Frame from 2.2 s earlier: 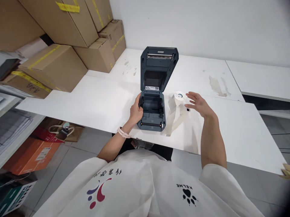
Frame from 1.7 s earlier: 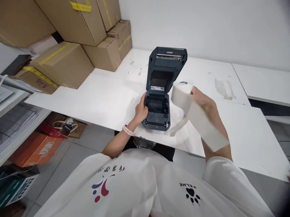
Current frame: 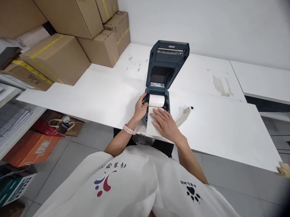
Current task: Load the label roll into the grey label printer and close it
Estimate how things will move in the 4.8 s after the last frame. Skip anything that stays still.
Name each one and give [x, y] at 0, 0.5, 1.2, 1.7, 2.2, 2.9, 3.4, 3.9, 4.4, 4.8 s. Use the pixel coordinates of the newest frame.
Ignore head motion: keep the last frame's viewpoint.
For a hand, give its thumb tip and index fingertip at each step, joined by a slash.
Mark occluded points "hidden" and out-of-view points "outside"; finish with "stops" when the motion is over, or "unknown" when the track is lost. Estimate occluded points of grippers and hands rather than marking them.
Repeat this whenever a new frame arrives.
grey label printer: [160, 86] [161, 86] [161, 87] [160, 102] [158, 104] [157, 105] [158, 105] [159, 105] [159, 105] [162, 92]
left hand: [147, 102]/[147, 93] [150, 111]/[148, 101] [153, 118]/[143, 105] [138, 109]/[136, 103] [152, 111]/[148, 103] [147, 123]/[142, 125] [150, 126]/[146, 137] [144, 114]/[143, 105] [144, 115]/[143, 104] [144, 91]/[143, 80]
right hand: [153, 122]/[149, 114] [153, 122]/[149, 114] [183, 78]/[181, 67] [186, 96]/[172, 88] [167, 111]/[170, 101] [165, 111]/[169, 101] [161, 109]/[174, 97] [168, 109]/[173, 99] [174, 115]/[174, 104] [188, 92]/[187, 77]

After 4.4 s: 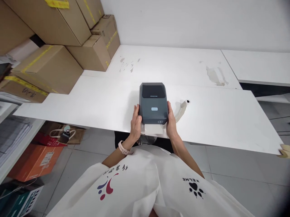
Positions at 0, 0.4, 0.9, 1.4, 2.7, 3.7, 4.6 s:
grey label printer: [154, 103] [155, 90] [153, 85] stops
large white label roll: [152, 99] [152, 99] [152, 99] [150, 99] [179, 89] stops
small white label roll: [187, 102] [187, 102] hidden hidden [168, 95] [151, 102] [151, 102]
left hand: [140, 115]/[138, 104] [136, 92]/[135, 81] [143, 104]/[141, 93] [143, 105]/[141, 92] [142, 105]/[141, 92] [147, 103]/[140, 91] [152, 115]/[139, 102]
right hand: [170, 111]/[169, 101] [179, 87]/[176, 72] [154, 81]/[154, 69] [153, 106]/[143, 89] [166, 103]/[158, 95] [154, 117]/[148, 117] [175, 80]/[176, 67]

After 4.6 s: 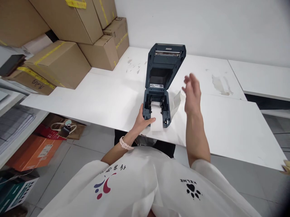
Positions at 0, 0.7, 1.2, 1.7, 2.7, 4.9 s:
grey label printer: [159, 87] [158, 106] [158, 105] [157, 106] [161, 100] hidden
left hand: [156, 117]/[143, 103] [139, 109]/[137, 103] [152, 113]/[147, 106] [157, 127]/[154, 137] [141, 105]/[143, 94] unknown
right hand: [182, 84]/[184, 72] [165, 110]/[169, 96] [164, 114]/[168, 105] [164, 114]/[168, 105] [187, 103]/[178, 92] [180, 101]/[182, 92]

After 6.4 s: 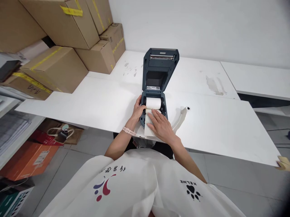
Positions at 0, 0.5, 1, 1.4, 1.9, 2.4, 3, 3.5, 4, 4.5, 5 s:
grey label printer: [155, 89] [155, 89] [156, 98] [155, 107] [154, 107] [154, 108] [155, 107] [155, 107] [157, 91] [156, 87] [155, 89]
large white label roll: [153, 103] [153, 103] [153, 103] [153, 103] [153, 103] [153, 103] [153, 103] [153, 103] [153, 103] [152, 102] [172, 98]
left hand: [146, 106]/[142, 94] [152, 120]/[140, 107] [134, 111]/[134, 106] [146, 111]/[143, 104] [147, 114]/[145, 107] [153, 129]/[148, 138] [140, 119]/[140, 111] [142, 120]/[140, 109] [145, 99]/[140, 88] [145, 108]/[144, 97] [144, 108]/[144, 97]
right hand: [147, 123]/[146, 113] [168, 91]/[166, 82] [179, 90]/[165, 83] [163, 113]/[167, 103] [162, 115]/[164, 105] [162, 115]/[165, 105] [159, 113]/[168, 100] [172, 114]/[169, 105] [179, 83]/[178, 70] [148, 108]/[144, 92] [172, 109]/[164, 91]

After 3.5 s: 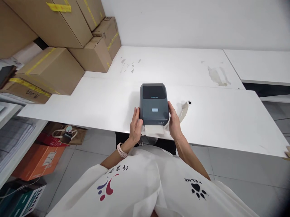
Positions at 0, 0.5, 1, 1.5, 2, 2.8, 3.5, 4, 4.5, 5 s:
grey label printer: [154, 104] [155, 87] [154, 83] [153, 85] stops
large white label roll: [152, 101] [152, 101] [151, 99] [171, 94] [180, 92] stops
small white label roll: [188, 104] [188, 104] [188, 104] [188, 104] [188, 104] [152, 98] [152, 103] stops
left hand: [141, 118]/[139, 107] [144, 96]/[137, 85] [144, 106]/[142, 94] [143, 106]/[143, 94] [143, 106]/[143, 94] [143, 106]/[142, 94] [146, 103]/[141, 94] [148, 103]/[142, 94] [152, 108]/[140, 97] [153, 126]/[139, 109]
right hand: [172, 110]/[169, 101] [177, 77]/[175, 63] [147, 105]/[142, 89] [172, 105]/[162, 87] [180, 99]/[179, 86] [154, 101]/[148, 97] [155, 121]/[148, 118] [155, 123]/[149, 121] [158, 131]/[154, 120] [187, 44]/[163, 46]

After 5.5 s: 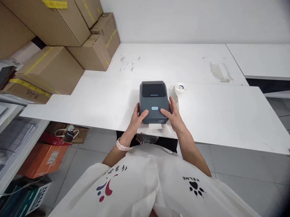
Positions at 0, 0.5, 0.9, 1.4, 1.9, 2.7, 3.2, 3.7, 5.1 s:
grey label printer: [154, 102] [153, 103] [153, 103] [153, 102] [154, 86] [153, 84] stops
large white label roll: [180, 90] [180, 90] [180, 90] [180, 90] [180, 90] [180, 90] [180, 90] [178, 90] [152, 99]
small white label roll: [151, 101] [151, 101] [151, 101] [151, 101] [151, 101] [150, 102] [189, 104] stops
left hand: [146, 109]/[138, 101] [144, 117]/[137, 110] [157, 125]/[153, 134] [133, 114]/[137, 110] [146, 96]/[137, 83] [143, 104]/[138, 88] [144, 103]/[139, 88] [143, 104]/[138, 89] [143, 102]/[140, 90]
right hand: [161, 109]/[170, 96] [161, 109]/[165, 99] [160, 109]/[167, 98] [157, 107]/[168, 94] [178, 73]/[174, 60] [154, 106]/[147, 103] [185, 109]/[186, 104] [174, 97]/[175, 87] [144, 125]/[144, 114]

